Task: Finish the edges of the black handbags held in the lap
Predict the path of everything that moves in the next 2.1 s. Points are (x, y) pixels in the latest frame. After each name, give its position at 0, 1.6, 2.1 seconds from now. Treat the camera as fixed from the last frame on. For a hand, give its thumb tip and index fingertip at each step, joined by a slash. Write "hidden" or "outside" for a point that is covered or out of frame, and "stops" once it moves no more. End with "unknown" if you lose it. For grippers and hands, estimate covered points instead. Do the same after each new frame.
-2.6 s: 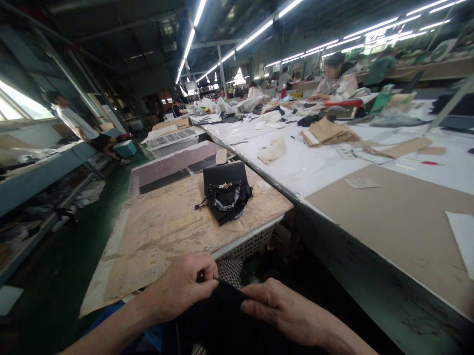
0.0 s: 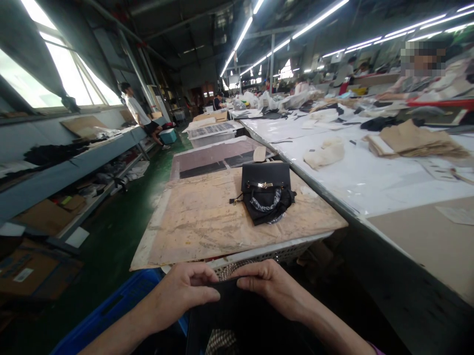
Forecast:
black handbag: (233, 314) (240, 332) (235, 345)
left hand: (220, 296)/(220, 292) (222, 292)/(212, 313) (213, 301)/(209, 297)
right hand: (238, 285)/(226, 280) (242, 288)/(237, 302) (221, 304)/(219, 297)

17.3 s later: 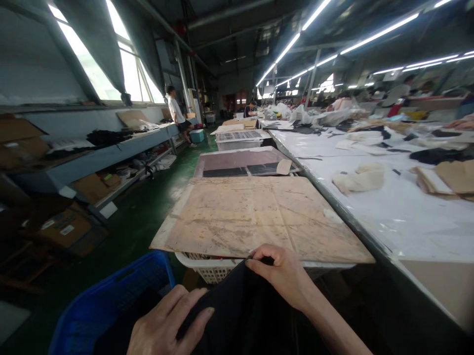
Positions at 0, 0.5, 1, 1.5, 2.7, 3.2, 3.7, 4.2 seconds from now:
black handbag: (241, 314) (241, 317) (242, 317) (232, 314) (226, 316) (225, 317) (221, 318) (229, 311)
left hand: (200, 306)/(206, 291) (209, 301)/(201, 322) (218, 290)/(215, 304) (201, 308)/(203, 302) (192, 302)/(200, 297) (191, 290)/(192, 304) (177, 322)/(180, 324) (202, 301)/(190, 317)
right hand: (249, 260)/(253, 266) (247, 265)/(249, 272) (238, 270)/(241, 274) (234, 264)/(236, 271) (230, 262)/(233, 268) (227, 263)/(229, 267) (230, 259)/(234, 266) (231, 262)/(234, 268)

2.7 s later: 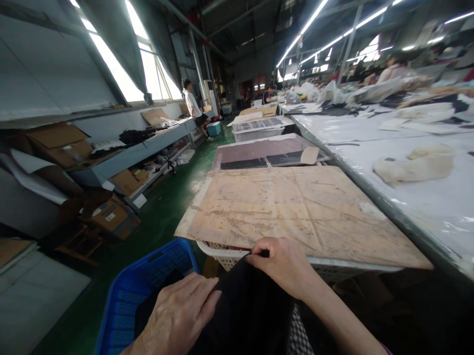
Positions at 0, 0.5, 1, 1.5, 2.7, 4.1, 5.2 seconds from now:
black handbag: (248, 309) (246, 309) (243, 310) (251, 304) (285, 289) (295, 300) (295, 298)
left hand: (214, 291)/(222, 287) (213, 279)/(214, 292) (201, 307)/(204, 309) (224, 291)/(212, 304) (267, 268)/(267, 269) (275, 274)/(271, 276) (277, 276)/(274, 278)
right hand: (250, 255)/(254, 261) (248, 256)/(250, 261) (251, 253)/(255, 260) (252, 256)/(254, 262) (292, 263)/(298, 270) (302, 278)/(307, 283) (302, 272)/(304, 275)

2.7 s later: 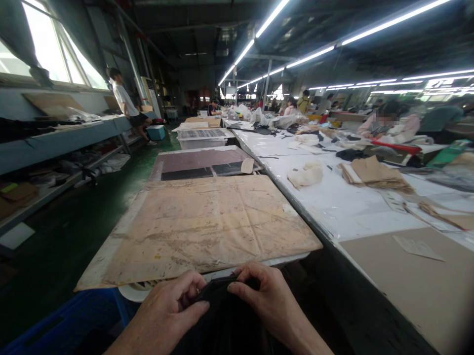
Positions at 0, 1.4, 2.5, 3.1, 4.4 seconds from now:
black handbag: (226, 320) (235, 334) (236, 327) (236, 331) (235, 317)
left hand: (207, 301)/(207, 300) (215, 307)/(212, 309) (216, 310)/(214, 312) (216, 309)/(214, 312) (225, 284)/(231, 274)
right hand: (232, 285)/(238, 291) (241, 302)/(245, 307) (242, 290)/(244, 294) (247, 305)/(240, 297) (245, 284)/(246, 290)

